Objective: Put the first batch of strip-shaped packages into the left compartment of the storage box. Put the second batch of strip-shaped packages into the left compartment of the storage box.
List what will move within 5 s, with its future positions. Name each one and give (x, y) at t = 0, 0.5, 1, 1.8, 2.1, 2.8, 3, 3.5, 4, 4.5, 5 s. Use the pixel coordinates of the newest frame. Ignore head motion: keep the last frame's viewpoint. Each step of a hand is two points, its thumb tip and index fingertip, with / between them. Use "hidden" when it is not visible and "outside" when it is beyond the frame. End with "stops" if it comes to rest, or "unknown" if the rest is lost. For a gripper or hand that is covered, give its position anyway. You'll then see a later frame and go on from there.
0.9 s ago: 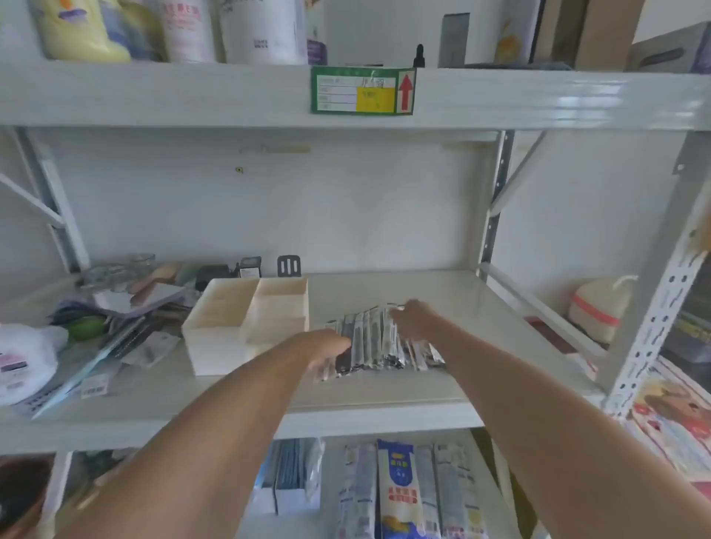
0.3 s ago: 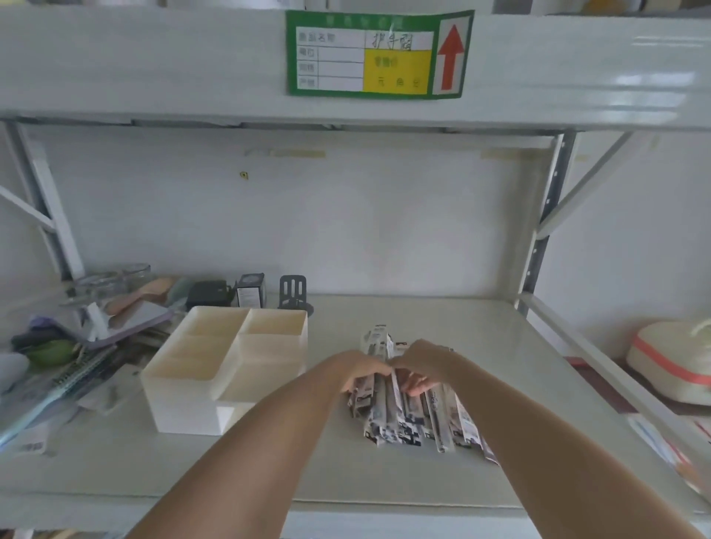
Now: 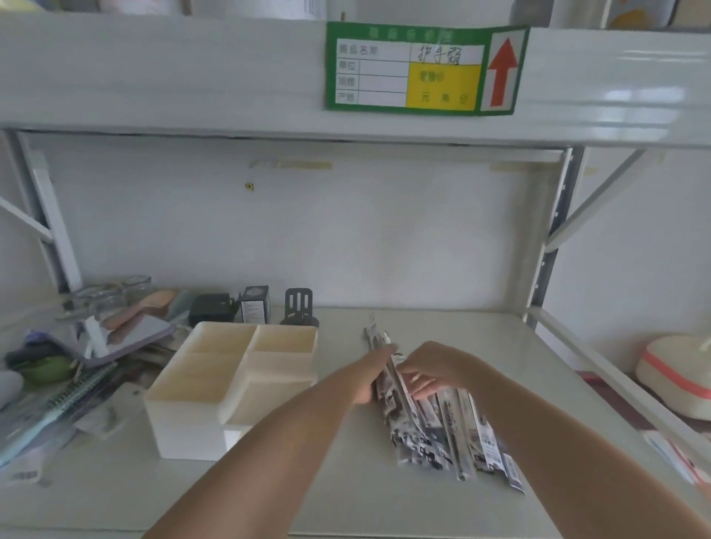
bundle of strip-shaped packages: (394, 386) (317, 240) (203, 274) (217, 283) (222, 308) (227, 318) (220, 321) stops
bundle of strip-shaped packages: (442, 429) (442, 429) (442, 429) (442, 429) (442, 429) (442, 429) (442, 429) (430, 425) (426, 408) (345, 271) (254, 262)
left hand: (404, 354)/(403, 375) (345, 245)/(330, 232) (232, 273)/(224, 266) (241, 300)/(237, 291) (243, 319)/(239, 291) (215, 280)/(223, 287) (200, 232)/(202, 227) (436, 388)/(417, 376) (445, 392)/(418, 388) (371, 264)/(361, 254) (278, 247)/(270, 245)
right hand: (399, 373)/(397, 379) (310, 278)/(318, 265) (208, 312)/(212, 309) (223, 333)/(235, 329) (234, 340)/(245, 330) (314, 318)/(330, 330) (385, 323)/(402, 340) (436, 387)/(446, 390) (427, 384)/(430, 394) (366, 264)/(368, 271) (291, 285)/(291, 293)

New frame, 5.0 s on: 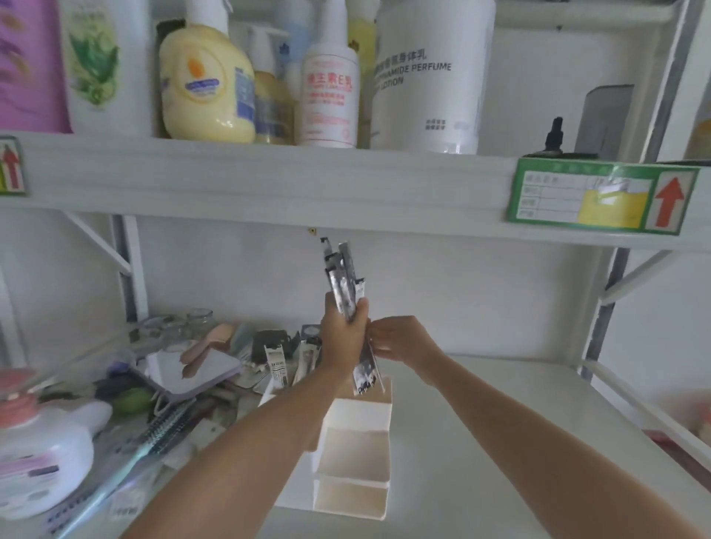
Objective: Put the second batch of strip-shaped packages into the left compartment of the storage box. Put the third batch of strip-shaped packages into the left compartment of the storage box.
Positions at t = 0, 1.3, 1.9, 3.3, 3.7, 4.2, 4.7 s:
bundle of strip-shaped packages: (351, 316) (360, 353) (355, 370) stops
bundle of strip-shaped packages: (563, 493) (563, 493) (563, 493) (493, 360) (336, 331) (288, 350) (272, 382)
left hand: (362, 299)/(353, 296) (381, 331)/(355, 328) (444, 341)/(441, 328) (481, 347)/(464, 349) (348, 318)/(341, 322) (317, 366)/(315, 348) (297, 325)/(292, 312)
right hand: (375, 337)/(371, 343) (376, 387)/(392, 386) (514, 406)/(524, 415) (472, 353)/(467, 378) (337, 378)/(340, 382) (296, 403)/(318, 392) (300, 397)/(311, 403)

